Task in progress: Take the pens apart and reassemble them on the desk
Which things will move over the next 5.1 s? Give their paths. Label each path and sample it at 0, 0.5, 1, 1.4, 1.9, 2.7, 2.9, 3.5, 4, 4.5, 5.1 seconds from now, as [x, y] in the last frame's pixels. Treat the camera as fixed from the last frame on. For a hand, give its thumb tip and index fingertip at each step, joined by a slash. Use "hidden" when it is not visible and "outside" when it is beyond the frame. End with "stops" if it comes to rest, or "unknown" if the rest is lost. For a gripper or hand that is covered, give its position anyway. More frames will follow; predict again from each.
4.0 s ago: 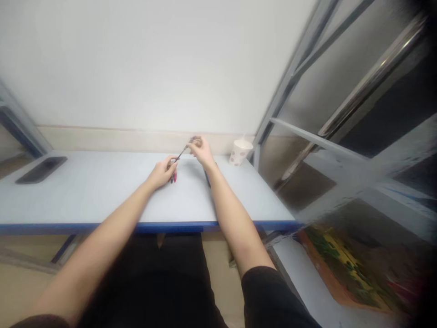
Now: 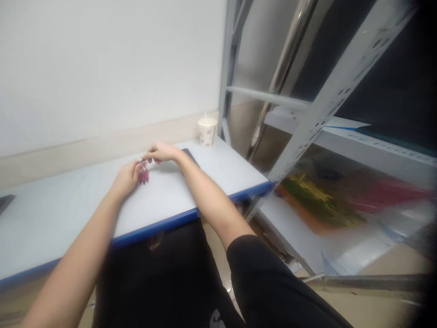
black gel pen: [145, 160] [141, 159] [140, 160] [153, 171] [151, 160] [156, 156] [156, 156] [160, 156] [163, 164] [161, 165] [158, 167]
red gel pen: [147, 172] [147, 172] [147, 172] [147, 172] [147, 172] [147, 172] [147, 172] [146, 166] [128, 159] [121, 160] [130, 147]
left hand: [140, 164]/[143, 169] [140, 163]/[142, 163] [138, 162]/[135, 160] [145, 168]/[144, 159] [150, 172]/[147, 169] [144, 174]/[142, 168] [145, 173]/[142, 169] [145, 171]/[142, 175] [127, 158]/[130, 167] [123, 158]/[124, 165] [136, 151]/[135, 158]
right hand: [139, 156]/[150, 163] [146, 151]/[153, 161] [148, 160]/[151, 161] [151, 172]/[144, 167] [152, 158]/[144, 148] [155, 152]/[151, 142] [155, 154]/[151, 144] [159, 153]/[154, 143] [159, 163]/[155, 153] [158, 164]/[152, 156] [154, 164]/[148, 157]

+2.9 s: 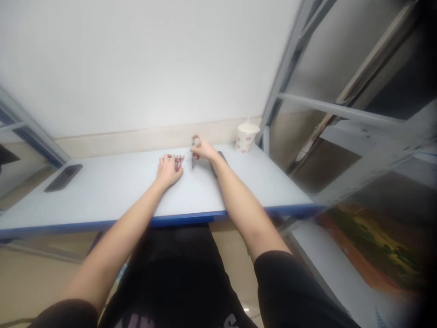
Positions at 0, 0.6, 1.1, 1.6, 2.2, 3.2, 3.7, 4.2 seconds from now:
black gel pen: [193, 154] [199, 156] [199, 163] [196, 163] [192, 163] [190, 142] [179, 146] [192, 155]
red gel pen: [182, 161] [184, 162] [172, 153] [166, 153] [177, 142] [172, 137] [167, 139] [173, 141]
left hand: [180, 168]/[178, 163] [180, 166]/[177, 169] [169, 152]/[169, 160] [166, 151]/[165, 157] [178, 147]/[176, 153] [174, 154]/[171, 156] [174, 154]/[171, 153] [180, 153]/[176, 154]
right hand: [193, 152]/[191, 142] [196, 152]/[193, 142] [194, 161]/[192, 152] [193, 162]/[189, 153] [190, 161]/[186, 154] [194, 148]/[197, 147] [192, 155]/[193, 151] [198, 153]/[196, 154]

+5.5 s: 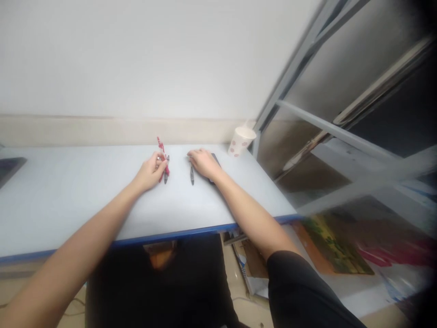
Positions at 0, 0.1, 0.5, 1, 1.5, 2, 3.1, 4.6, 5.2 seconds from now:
red gel pen: [163, 156] [163, 155] [165, 154] [169, 156] [174, 163] [173, 156] [179, 159] [174, 162] [173, 163]
left hand: [168, 161]/[164, 163] [168, 161]/[163, 162] [173, 160]/[168, 161] [164, 156]/[162, 153] [167, 160]/[159, 176] [164, 158]/[162, 168] [173, 166]/[171, 171] stops
right hand: [191, 158]/[187, 157] [197, 154]/[188, 152] [173, 173]/[177, 171] [181, 153]/[185, 172] [184, 165]/[186, 161] [192, 146]/[192, 156] [193, 146]/[196, 143] [188, 151]/[194, 166] [185, 159]/[189, 164]

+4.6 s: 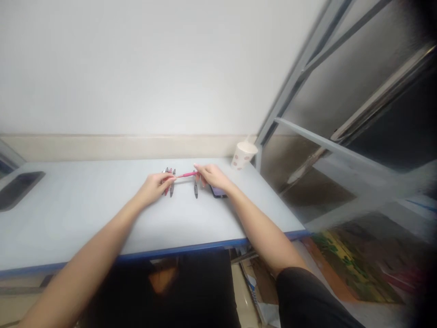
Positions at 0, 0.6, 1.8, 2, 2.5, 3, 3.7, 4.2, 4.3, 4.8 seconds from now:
red gel pen: [179, 177] [177, 178] [182, 190] [184, 190] [194, 179] [205, 167] [191, 174] [188, 177] [188, 176] [204, 166]
left hand: [175, 179]/[175, 185] [175, 179]/[174, 185] [181, 183]/[173, 180] [180, 177]/[175, 173] [172, 180]/[168, 183] [175, 183]/[172, 185] [181, 182]/[175, 181] [171, 183]/[174, 177] [171, 183]/[174, 175] [174, 185]/[175, 183]
right hand: [192, 167]/[198, 180] [189, 174]/[193, 179] [179, 191]/[178, 185] [185, 192]/[177, 176] [194, 177]/[191, 162] [205, 161]/[208, 148] [190, 168]/[193, 154] [185, 171]/[186, 160] [186, 170]/[188, 157] [203, 159]/[206, 149]

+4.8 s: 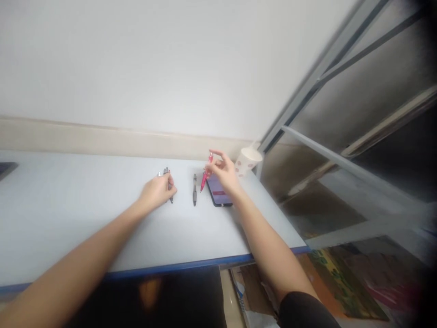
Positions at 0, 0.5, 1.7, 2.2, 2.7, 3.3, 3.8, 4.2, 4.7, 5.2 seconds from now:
red gel pen: [207, 171] [199, 179] [187, 192] [189, 192] stops
black gel pen: [169, 186] [170, 180] [167, 181] [168, 183] [174, 184] [178, 182] [172, 187] [175, 187] [176, 185] [179, 179]
left hand: [171, 189]/[172, 187] [172, 185]/[161, 158] [171, 177]/[162, 160] [172, 177]/[160, 163] [172, 171]/[159, 167] [170, 186]/[167, 192] [167, 191]/[159, 206] [168, 188]/[159, 202] stops
right hand: [206, 163]/[210, 152] [199, 170]/[200, 159] [185, 183]/[184, 171] [187, 184]/[186, 171] [182, 185]/[184, 176] [186, 177]/[193, 199] [184, 192]/[182, 193] [181, 194]/[181, 190] [184, 187]/[188, 184] [196, 171]/[194, 168]

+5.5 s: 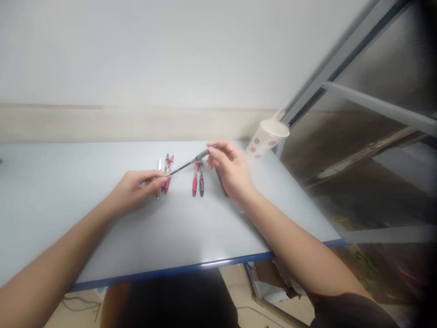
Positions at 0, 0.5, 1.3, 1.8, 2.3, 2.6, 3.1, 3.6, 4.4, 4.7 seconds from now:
black gel pen: [179, 169] [179, 167] [179, 168] [179, 169] [170, 174] [167, 176] [169, 177] [168, 180] [166, 178] [172, 175]
left hand: [167, 179]/[166, 189] [165, 178]/[164, 188] [164, 176]/[161, 191] [166, 177]/[160, 193] [163, 178]/[165, 180] [161, 177]/[162, 178] [163, 178]/[164, 178] [167, 183]/[165, 180] [165, 182]/[163, 172] [161, 168]/[157, 166]
right hand: [209, 148]/[207, 147] [213, 145]/[213, 145] [215, 142]/[215, 141] [209, 146]/[210, 145] [190, 167]/[203, 180] [183, 177]/[192, 189] [181, 187]/[180, 175] [185, 181]/[187, 184] [182, 186]/[186, 186] [186, 181]/[192, 181]

